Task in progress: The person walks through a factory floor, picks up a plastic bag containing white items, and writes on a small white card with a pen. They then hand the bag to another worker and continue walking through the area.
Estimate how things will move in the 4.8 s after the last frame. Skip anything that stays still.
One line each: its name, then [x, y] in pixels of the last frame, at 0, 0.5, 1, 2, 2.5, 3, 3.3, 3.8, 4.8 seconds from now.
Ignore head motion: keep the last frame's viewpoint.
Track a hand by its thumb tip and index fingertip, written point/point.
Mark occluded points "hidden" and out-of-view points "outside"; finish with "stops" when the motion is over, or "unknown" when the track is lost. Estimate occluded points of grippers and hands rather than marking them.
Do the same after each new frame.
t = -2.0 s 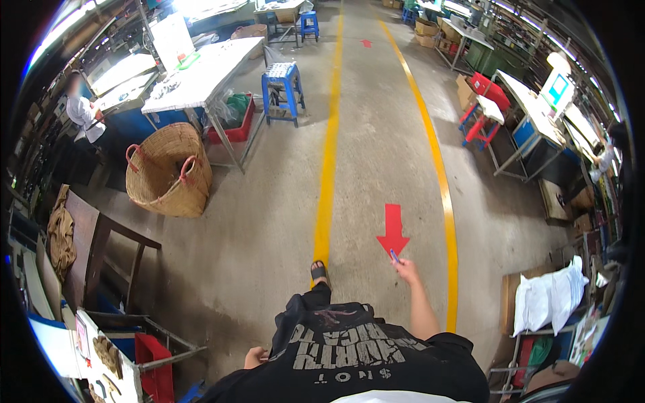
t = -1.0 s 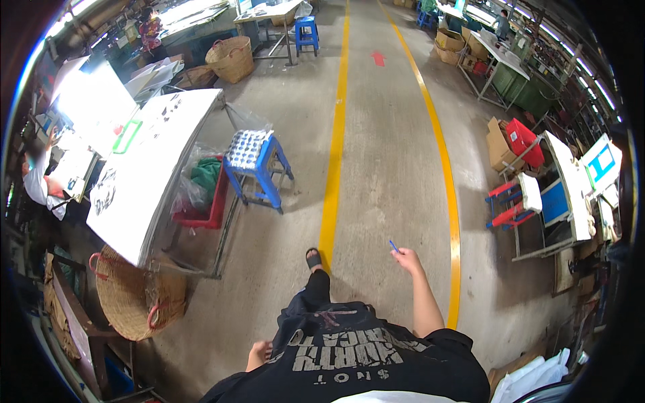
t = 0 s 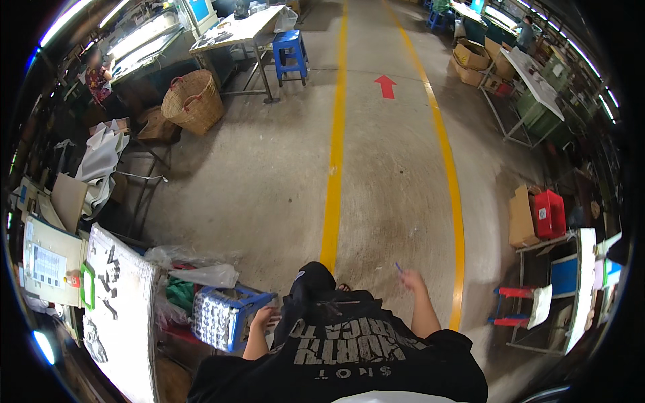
blue ballpoint pen: [399, 269] [382, 196] [394, 134] [367, 42] [358, 20] [346, 23] [343, 18] [322, 3] outside
left hand: [274, 311]/[277, 308] [278, 195]/[282, 197] [296, 112]/[298, 115] [308, 38]/[309, 40] [312, 40]/[313, 44] [298, 20]/[299, 21] [294, 20]/[296, 21] [293, 18]/[295, 19] outside
right hand: [397, 275]/[400, 281] [381, 198]/[382, 204] [394, 137]/[394, 141] [377, 62]/[378, 64] [357, 20]/[358, 22] [345, 23]/[347, 25] [342, 18]/[344, 20] [322, 3]/[323, 4] outside

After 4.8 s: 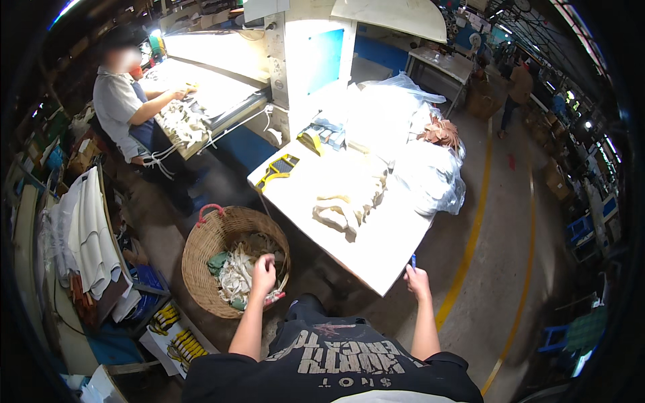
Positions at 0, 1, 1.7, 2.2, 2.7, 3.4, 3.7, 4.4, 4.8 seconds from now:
blue ballpoint pen: [413, 262] [386, 243] [392, 221] [376, 184] [373, 187] [390, 176] [393, 173] [382, 155] [389, 167]
rubber-banded white cards: [265, 8] outside [272, 111] [345, 172] [339, 180] [350, 193] [350, 191] [353, 161] [353, 157]
left hand: [271, 263]/[271, 258] [227, 17]/[223, 9] [267, 111]/[265, 103] [325, 189]/[338, 175] [340, 199]/[341, 202] [339, 209]/[341, 214] [339, 207]/[341, 212] [354, 180]/[354, 186] [355, 170]/[354, 174]
right hand: [408, 268]/[405, 280] [383, 248]/[376, 261] [384, 222]/[374, 227] [359, 182]/[352, 184] [363, 182]/[362, 193] [377, 181]/[375, 189] [378, 180]/[376, 187] [378, 158]/[376, 168] [380, 168]/[377, 177]

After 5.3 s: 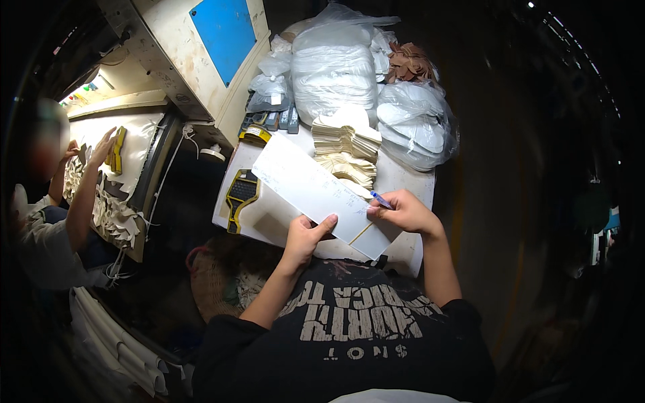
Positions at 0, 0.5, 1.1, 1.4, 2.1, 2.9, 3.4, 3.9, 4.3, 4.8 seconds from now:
blue ballpoint pen: [381, 200] [331, 119] hidden hidden hidden hidden hidden [342, 150] [332, 161] [335, 159]
rubber-banded white cards: [322, 196] [251, 199] [171, 231] [145, 244] hidden hidden hidden hidden hidden hidden
left hand: [334, 217]/[336, 216] [262, 208]/[275, 206] [190, 244]/[192, 236] [167, 253]/[170, 243] unknown
right hand: [369, 213]/[371, 216] [323, 127]/[324, 130] unknown

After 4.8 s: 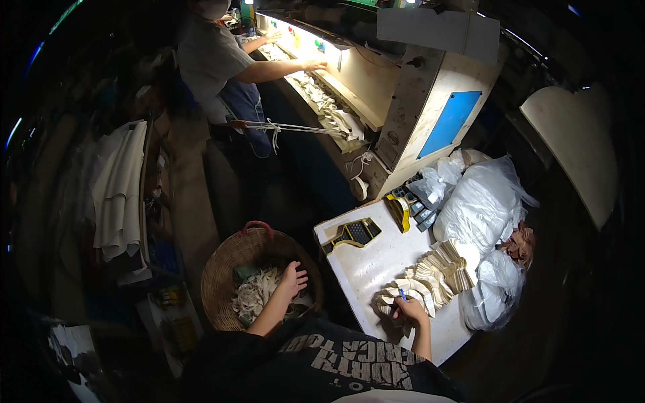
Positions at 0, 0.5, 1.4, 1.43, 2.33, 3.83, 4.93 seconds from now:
left hand: [294, 261]/[298, 263] [307, 223]/[319, 226] [321, 230]/[316, 238] [320, 230]/[315, 238] [317, 227]/[312, 235] stops

